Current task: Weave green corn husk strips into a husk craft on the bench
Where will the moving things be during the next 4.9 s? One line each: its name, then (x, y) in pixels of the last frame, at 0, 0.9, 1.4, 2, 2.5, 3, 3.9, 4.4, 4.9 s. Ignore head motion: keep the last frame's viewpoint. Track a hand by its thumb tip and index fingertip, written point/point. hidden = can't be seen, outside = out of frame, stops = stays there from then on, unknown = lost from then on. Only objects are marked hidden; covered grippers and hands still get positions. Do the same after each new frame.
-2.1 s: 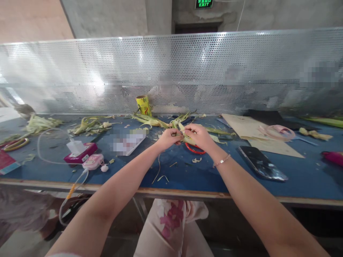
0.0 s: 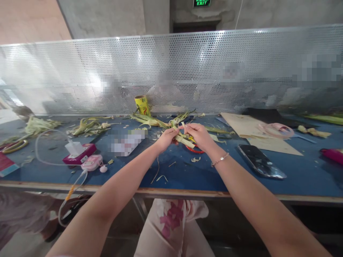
green corn husk craft: (181, 136) (179, 137) (180, 136) (180, 135) (180, 135) (181, 134) (176, 131) stops
left hand: (182, 129)/(180, 135) (180, 130)/(178, 132) (180, 128)/(178, 132) (180, 130)/(178, 128) (178, 131)/(178, 127) (181, 127)/(179, 131) (173, 127)/(173, 130) stops
right hand: (183, 127)/(181, 133) (178, 131)/(183, 133) (179, 133)/(182, 133) (181, 130)/(184, 134) (182, 131)/(185, 133) (181, 130)/(184, 132) (180, 130)/(179, 129) stops

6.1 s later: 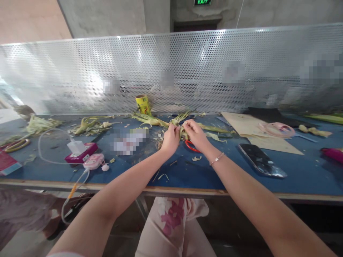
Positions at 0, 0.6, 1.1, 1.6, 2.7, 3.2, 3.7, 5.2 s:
green corn husk craft: (181, 131) (181, 131) (181, 135) (185, 134) (183, 131) (183, 129) (174, 130) (180, 127)
left hand: (179, 128)/(178, 132) (179, 129)/(179, 132) (182, 127)/(179, 132) (182, 131)/(182, 134) (178, 125)/(180, 132) (183, 130)/(181, 127) (169, 123)/(172, 125) (176, 126)/(176, 126)
right hand: (183, 124)/(184, 128) (181, 127)/(183, 129) (180, 132)/(180, 129) (182, 128)/(183, 128) (186, 123)/(183, 125) (183, 130)/(182, 128) (189, 126)/(190, 124) (185, 126)/(189, 125)

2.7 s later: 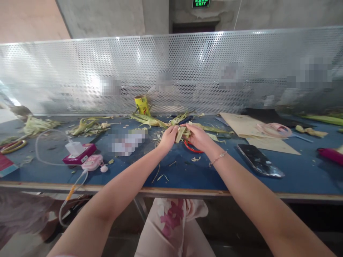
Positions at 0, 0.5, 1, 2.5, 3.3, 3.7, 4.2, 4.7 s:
green corn husk craft: (182, 132) (182, 130) (173, 130) (179, 128) stops
left hand: (177, 126)/(179, 133) (182, 130)/(180, 128) (168, 124)/(171, 126) (175, 126)/(175, 127) (179, 128)/(178, 127) (178, 128)/(176, 127) (178, 125)/(175, 127) (178, 126)/(174, 127)
right hand: (185, 124)/(182, 126) (182, 131)/(181, 128) (188, 127)/(189, 125) (184, 126)/(188, 126) (181, 130)/(184, 128) (183, 130)/(186, 129) (185, 134)/(190, 136) (187, 124)/(189, 124)

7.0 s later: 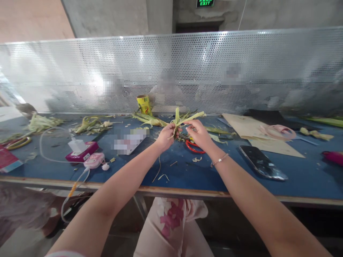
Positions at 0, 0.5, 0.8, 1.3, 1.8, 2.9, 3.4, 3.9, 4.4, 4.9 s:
green corn husk craft: (177, 126) (178, 125) (179, 125) (177, 132) (179, 130) (179, 131) (185, 132) (186, 131) (182, 129) (179, 125)
left hand: (179, 130)/(178, 127) (180, 124)/(180, 128) (180, 125)/(180, 125) (177, 124)/(174, 124) (179, 124)/(176, 126) (178, 125)/(176, 127) (182, 133)/(183, 131) (183, 129)/(182, 131) (181, 129)/(175, 123) (179, 128)/(171, 123)
right hand: (186, 128)/(183, 125) (186, 126)/(186, 124) (188, 124)/(186, 121) (179, 136)/(176, 134) (182, 131)/(180, 126) (183, 129)/(185, 125) (187, 127)/(191, 116) (188, 126)/(190, 115) (188, 125)/(184, 119) (187, 125)/(188, 124)

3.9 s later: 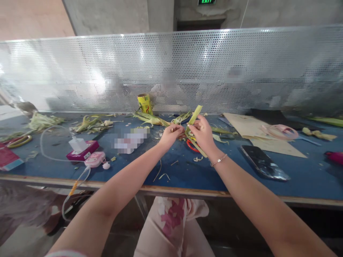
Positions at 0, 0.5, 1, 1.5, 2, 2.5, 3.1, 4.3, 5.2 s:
green corn husk craft: (187, 131) (183, 129) (180, 124) (186, 127) (183, 126) (178, 128) (177, 131) (183, 138) (185, 135)
left hand: (184, 128)/(183, 130) (182, 128)/(176, 122) (179, 127)/(172, 122) (188, 134)/(185, 134) (184, 130)/(185, 126) (178, 124)/(173, 129) (177, 128)/(173, 130) (183, 138)/(180, 139) (187, 134)/(183, 141)
right hand: (189, 125)/(191, 114) (189, 124)/(185, 118) (188, 124)/(190, 123) (191, 124)/(195, 126) (185, 128)/(188, 130) (190, 129)/(188, 126) (183, 141)/(181, 140) (185, 132)/(189, 132) (183, 130)/(186, 132)

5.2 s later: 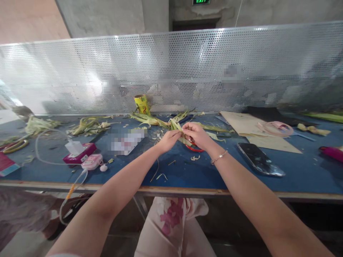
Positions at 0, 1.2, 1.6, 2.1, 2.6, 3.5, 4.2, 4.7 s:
left hand: (183, 134)/(180, 140) (190, 137)/(187, 148) (191, 140)/(184, 148) (185, 132)/(182, 136) (179, 135)/(180, 133) (179, 129)/(177, 128) (182, 128)/(180, 131) (178, 129)/(176, 131)

